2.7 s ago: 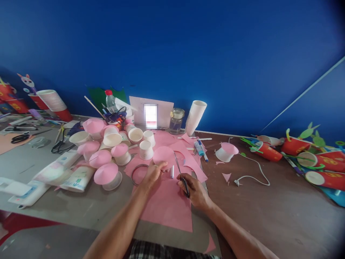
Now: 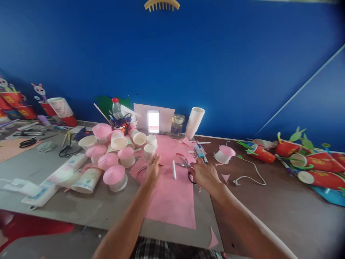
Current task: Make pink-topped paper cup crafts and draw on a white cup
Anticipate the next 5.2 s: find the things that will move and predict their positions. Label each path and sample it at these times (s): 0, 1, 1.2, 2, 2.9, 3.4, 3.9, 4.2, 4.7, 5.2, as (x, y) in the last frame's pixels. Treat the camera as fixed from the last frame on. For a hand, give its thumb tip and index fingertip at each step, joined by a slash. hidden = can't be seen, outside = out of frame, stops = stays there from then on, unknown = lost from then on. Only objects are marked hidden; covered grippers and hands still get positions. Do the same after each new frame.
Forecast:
black-handled scissors: (188, 170) (192, 164) stops
pink paper circle: hidden (163, 152) (166, 153) hidden (175, 172) stops
white marker with green cap: (174, 170) (175, 174) (174, 167) (197, 166) (202, 167) (204, 167) (179, 149) (176, 149) (175, 152) (178, 153)
right hand: (191, 167)/(192, 169) (178, 178)/(173, 177) (175, 179)/(174, 170) (197, 166)/(192, 166) (191, 171)/(185, 173) (191, 171)/(187, 174) (193, 171)/(191, 164) stops

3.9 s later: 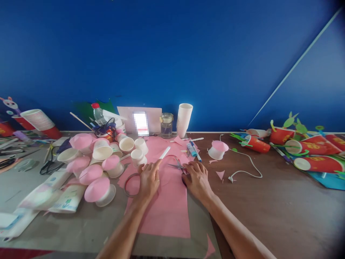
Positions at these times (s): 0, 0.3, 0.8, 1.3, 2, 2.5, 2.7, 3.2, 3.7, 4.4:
pink paper circle: (162, 181) (162, 181) (162, 181) (162, 181) (162, 181) (162, 181) (162, 179) (169, 180) (166, 167) (160, 164)
left hand: (155, 168)/(161, 160) (156, 168)/(162, 163) (159, 172)/(159, 166) (163, 176)/(160, 173) (161, 176)/(159, 166) (159, 174)/(160, 172) (161, 185)/(160, 177) (168, 175)/(167, 178) (165, 169)/(162, 170) (160, 166)/(157, 169)
right hand: (185, 173)/(183, 165) (187, 172)/(183, 167) (187, 174)/(184, 167) (188, 174)/(183, 167) (187, 172)/(182, 166) (183, 175)/(178, 168) (183, 175)/(178, 170) (178, 181)/(175, 175) (188, 169)/(186, 165) (185, 175)/(187, 168)

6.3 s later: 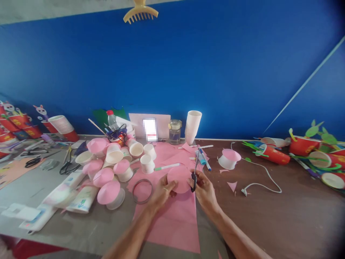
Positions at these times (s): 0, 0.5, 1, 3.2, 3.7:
black-handled scissors: (195, 175) (191, 181) (181, 193) (176, 196) (176, 196)
pink paper circle: (179, 179) (172, 174) (165, 169) stops
right hand: (186, 180)/(190, 171) (188, 184)/(184, 179) (178, 199)/(177, 195) (176, 201)/(172, 196) (176, 202)/(173, 196)

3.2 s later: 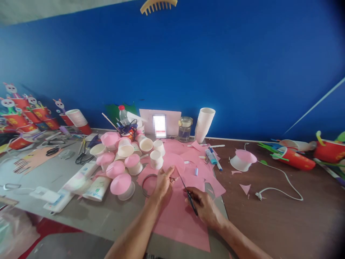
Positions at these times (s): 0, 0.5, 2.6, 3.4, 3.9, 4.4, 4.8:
right hand: (185, 198)/(181, 192) (185, 198)/(182, 192) (191, 196)/(189, 195) (191, 194)/(187, 194) stops

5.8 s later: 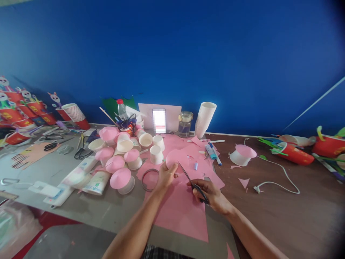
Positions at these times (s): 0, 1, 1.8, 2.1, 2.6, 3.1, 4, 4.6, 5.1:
black-handled scissors: (192, 184) (191, 184) (195, 185) (203, 175) (204, 170) stops
pink paper circle: (177, 161) (175, 160) (173, 159) (173, 158) (177, 161) (189, 168) (192, 168) (194, 171) (184, 179)
left hand: (180, 163)/(176, 167) (179, 162)/(176, 166) (176, 160)/(171, 163) (174, 160)/(167, 161) (176, 161)/(171, 164) (187, 170)/(186, 173) (186, 168)/(182, 172) (185, 172)/(182, 161) (178, 173)/(181, 162)
right hand: (192, 188)/(186, 188) (189, 190)/(186, 189) (192, 190)/(189, 189) (203, 179)/(199, 173) (209, 177)/(207, 166) (194, 176)/(190, 167) (200, 176)/(200, 163) (210, 172)/(204, 167) (210, 170)/(204, 167)

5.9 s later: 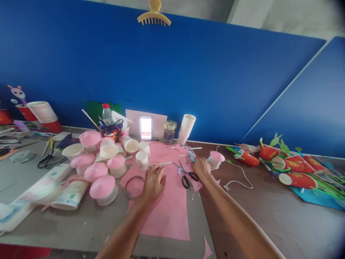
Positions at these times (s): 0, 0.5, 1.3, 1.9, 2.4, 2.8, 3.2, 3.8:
blue and white glue stick: (192, 156) (179, 172) (174, 176) stops
left hand: (163, 175)/(166, 170) (171, 175)/(170, 165) (174, 176)/(171, 173) (172, 175)/(169, 176) (173, 177)/(170, 178) stops
right hand: (193, 161)/(194, 159) (185, 175)/(182, 177) (183, 175)/(182, 187) (180, 180)/(179, 182) (181, 180)/(180, 183) (183, 176)/(179, 182) (181, 174)/(179, 188) (181, 182)/(177, 177)

